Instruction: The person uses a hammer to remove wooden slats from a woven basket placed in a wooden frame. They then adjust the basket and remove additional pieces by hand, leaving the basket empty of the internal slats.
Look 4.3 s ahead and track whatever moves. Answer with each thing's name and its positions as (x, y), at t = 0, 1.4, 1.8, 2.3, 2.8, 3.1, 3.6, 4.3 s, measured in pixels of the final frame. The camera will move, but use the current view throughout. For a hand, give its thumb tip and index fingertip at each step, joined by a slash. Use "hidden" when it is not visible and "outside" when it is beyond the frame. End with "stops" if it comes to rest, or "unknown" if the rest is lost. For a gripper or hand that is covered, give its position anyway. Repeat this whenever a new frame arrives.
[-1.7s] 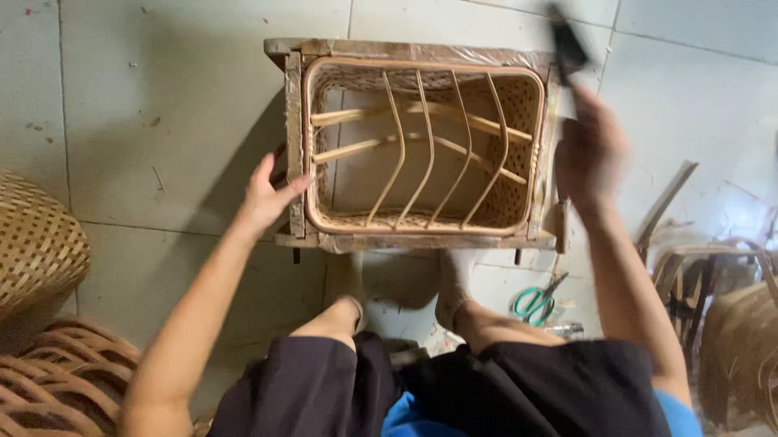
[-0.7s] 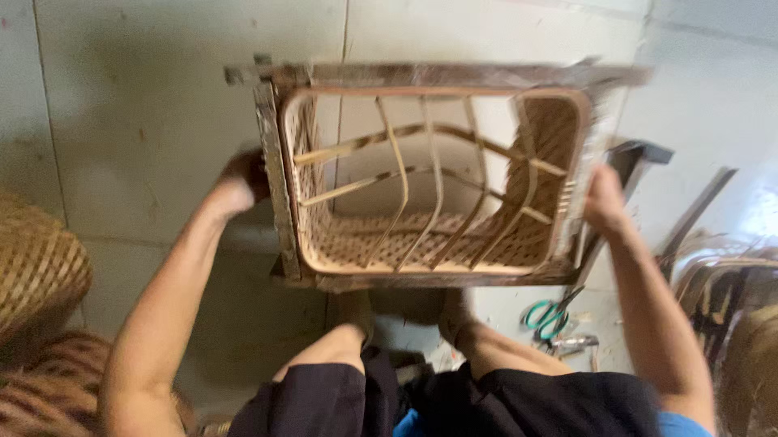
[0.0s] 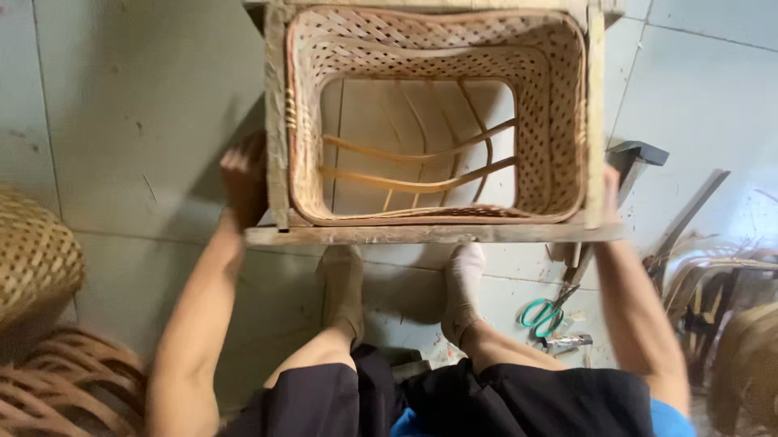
wooden frame with woven basket: (435, 119) (447, 144) stops
hammer with wooden handle: (626, 180) (638, 190) (672, 151) (514, 173) (474, 186) (446, 202) (419, 183) (416, 201)
flat straight bamboo stick: hidden (127, 366) (362, 197) (395, 135) (379, 144) (367, 138) (353, 137) (344, 161)
left hand: (285, 149)/(279, 138) (183, 301)/(179, 304) (346, 135)/(349, 121) (366, 114)/(355, 110) (367, 144)/(355, 131) (339, 136)/(343, 131) (357, 144)/(345, 136) (346, 163)/(340, 160)
right hand: (582, 167)/(581, 162) (625, 184)/(640, 180) (649, 179)/(649, 166) (508, 204)/(505, 193) (472, 216)/(474, 196) (439, 218)/(444, 184) (426, 209)/(428, 181) (420, 226)/(422, 197)

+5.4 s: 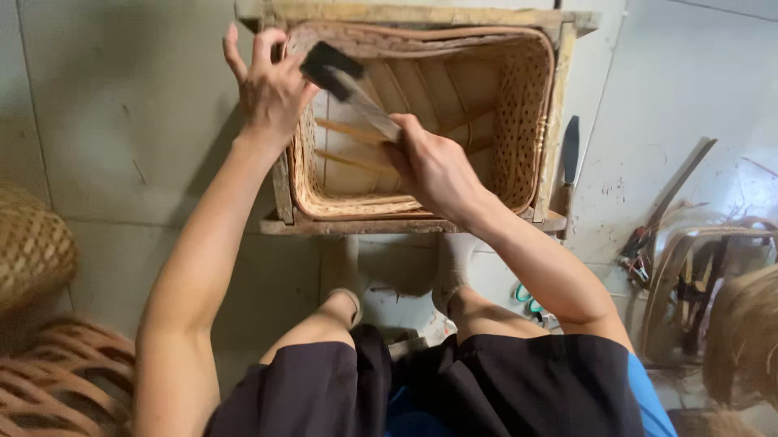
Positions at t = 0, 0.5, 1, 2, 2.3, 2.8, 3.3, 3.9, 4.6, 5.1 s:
wooden frame with woven basket: (417, 119) (417, 119) (389, 138) (402, 119) (399, 128) (409, 117) (392, 114) (387, 120) (404, 134) (414, 130)
hammer with wooden handle: (371, 112) (627, 168) (609, 180) stops
flat straight bamboo stick: (299, 67) (207, 226) (250, 272) stops
left hand: (321, 73)/(317, 54) (197, 200)/(194, 215) (251, 139)/(249, 123) (237, 140)/(230, 123) (247, 130)/(240, 123) (413, 69)/(410, 18) (239, 11)/outside (235, 147)/(236, 147) (258, 150)/(257, 143) (254, 120)/(255, 110)
right hand: (392, 150)/(393, 117) (586, 180)/(601, 183) (527, 134)/(523, 127) (551, 150)/(535, 141) (526, 167)/(530, 140) (543, 161)/(546, 145) (537, 130)/(535, 121) (580, 103)/(549, 103) (533, 169)/(540, 148) (548, 160)/(544, 146)

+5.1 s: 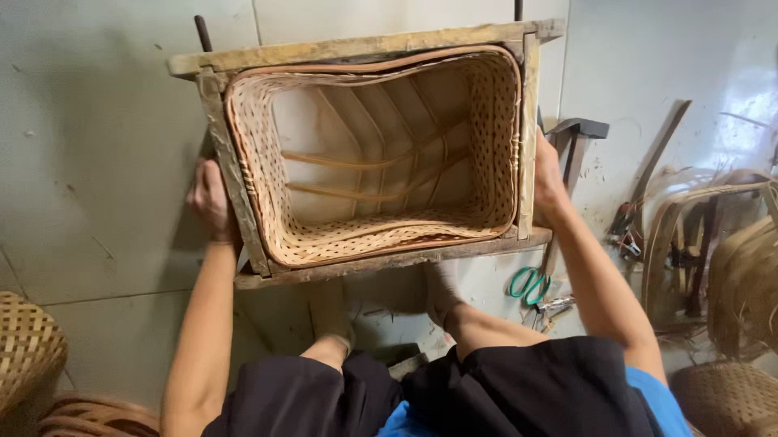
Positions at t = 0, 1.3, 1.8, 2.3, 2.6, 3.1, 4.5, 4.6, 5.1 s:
wooden frame with woven basket: (374, 155) (351, 152) (367, 164) (362, 173) (371, 173) (367, 158) (356, 147) (343, 123) (330, 122)
hammer with wooden handle: (575, 164) (537, 188) (493, 219) (405, 245) (356, 253) (474, 238) (554, 133) stops
left hand: (225, 169)/(224, 160) (381, 276)/(391, 226) (389, 278)/(391, 229) (250, 189)/(185, 162) (228, 187)/(198, 160) (232, 181)/(208, 158) (195, 174)/(191, 155) (169, 176)/(164, 156) (175, 177)/(179, 169)
right hand: (520, 146)/(513, 133) (545, 186)/(530, 193) (448, 237)/(460, 237) (373, 251)/(383, 246) (352, 241)/(361, 245) (453, 200)/(455, 201) (500, 141)/(504, 127) (508, 126)/(512, 116) (487, 127)/(474, 126)

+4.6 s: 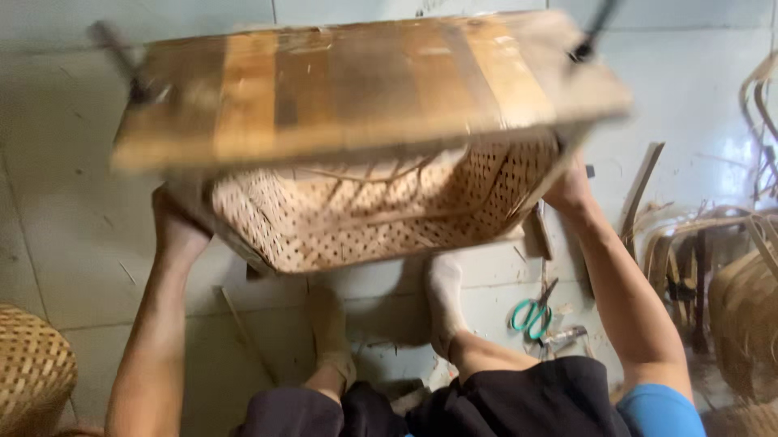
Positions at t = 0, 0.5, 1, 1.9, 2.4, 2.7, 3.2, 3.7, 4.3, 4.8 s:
wooden frame with woven basket: (371, 152) (358, 150) (342, 176) (265, 128) (211, 67) outside outside stops
hammer with wooden handle: (588, 174) (588, 174) (588, 174) (588, 174) (633, 245) (604, 228) (587, 244) stops
knife with wooden handle: (541, 231) (541, 231) (541, 231) (541, 231) (541, 231) (585, 188) (579, 211) stops
wooden frame with woven basket: hidden hidden hidden hidden hidden hidden hidden hidden outside (597, 94)
left hand: (207, 194)/(204, 176) (211, 195)/(215, 188) (184, 146)/(183, 130) (421, 246)/(433, 224) (344, 202)/(334, 174) (219, 109)/(208, 77) (443, 56)/outside (451, 84)/(462, 13) (465, 64)/outside (479, 134)/(525, 110)
right hand: (526, 160)/(530, 151) (506, 161)/(493, 159) (490, 183)/(487, 167) (417, 261)/(421, 235) (539, 226)/(600, 194) (570, 226)/(599, 205) (674, 89)/(686, 74) unknown

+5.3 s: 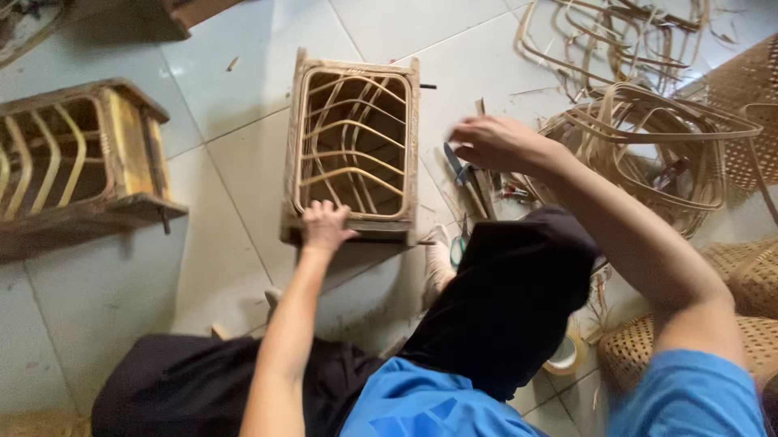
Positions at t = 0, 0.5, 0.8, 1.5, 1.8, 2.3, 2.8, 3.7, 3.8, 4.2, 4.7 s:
wooden frame with woven basket: (355, 148) (345, 192) (340, 186) (344, 193) (340, 195) (338, 194) (336, 198) (338, 199) (337, 198) (333, 194) (334, 185)
bunch of bent bamboo slats: (353, 143) (353, 143) (298, 169) (274, 139) (285, 141) (200, 47) (232, 73) (313, 128) (311, 120) (302, 131) (192, 53)
left hand: (353, 234)/(343, 212) (384, 281)/(370, 263) (329, 269)/(324, 264) (312, 232)/(290, 230) (304, 218)/(278, 221) (300, 218)/(274, 220) (293, 215)/(269, 216) stops
right hand: (448, 153)/(448, 148) (323, 264)/(327, 249) (329, 248)/(335, 243) (301, 222)/(297, 206) (308, 219)/(316, 210) (291, 203)/(281, 193) (288, 181)/(289, 168) (335, 129)/(342, 134) (332, 122)/(338, 128) (330, 142)/(337, 144) (305, 157)/(284, 139)

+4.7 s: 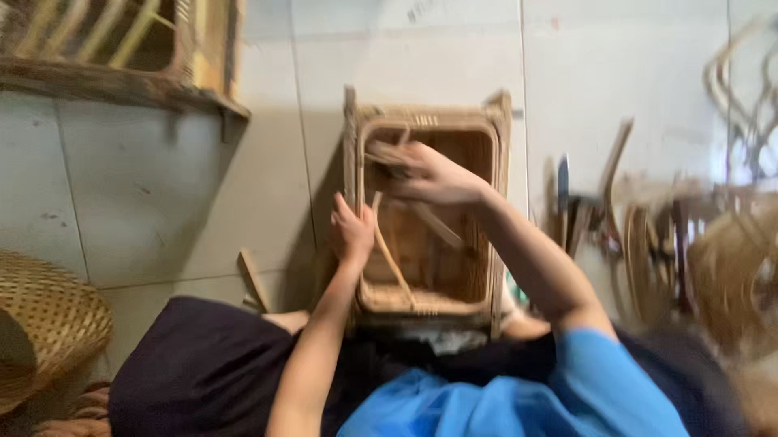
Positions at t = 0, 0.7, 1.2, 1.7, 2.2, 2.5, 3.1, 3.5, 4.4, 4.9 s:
wooden frame with woven basket: (428, 216) (430, 231) (432, 238) (432, 238) (436, 238) (432, 236) (425, 229) stops
bunch of bent bamboo slats: (419, 200) (414, 217) (420, 186) (351, 191) (465, 51) outside hidden hidden hidden hidden
pair of long bamboo slats: hidden hidden (413, 279) (413, 279) (413, 279) (413, 279) (413, 219) (415, 212) (407, 229) (594, 151)
left hand: (368, 214)/(340, 202) (363, 209)/(346, 206) (434, 225)/(421, 184) (357, 180)/(355, 156) (384, 189)/(344, 163) (378, 187)/(344, 164) (374, 179)/(348, 155) (364, 182)/(350, 156) (363, 181)/(346, 156) (365, 187)/(347, 163)
right hand: (415, 186)/(399, 153) (398, 157)/(409, 159) (389, 152)/(389, 141) (389, 219)/(387, 167) (494, 102)/(495, 83) outside (412, 190)/(415, 191) (419, 186)/(418, 187) (386, 200)/(384, 189) (590, 114)/(590, 111)

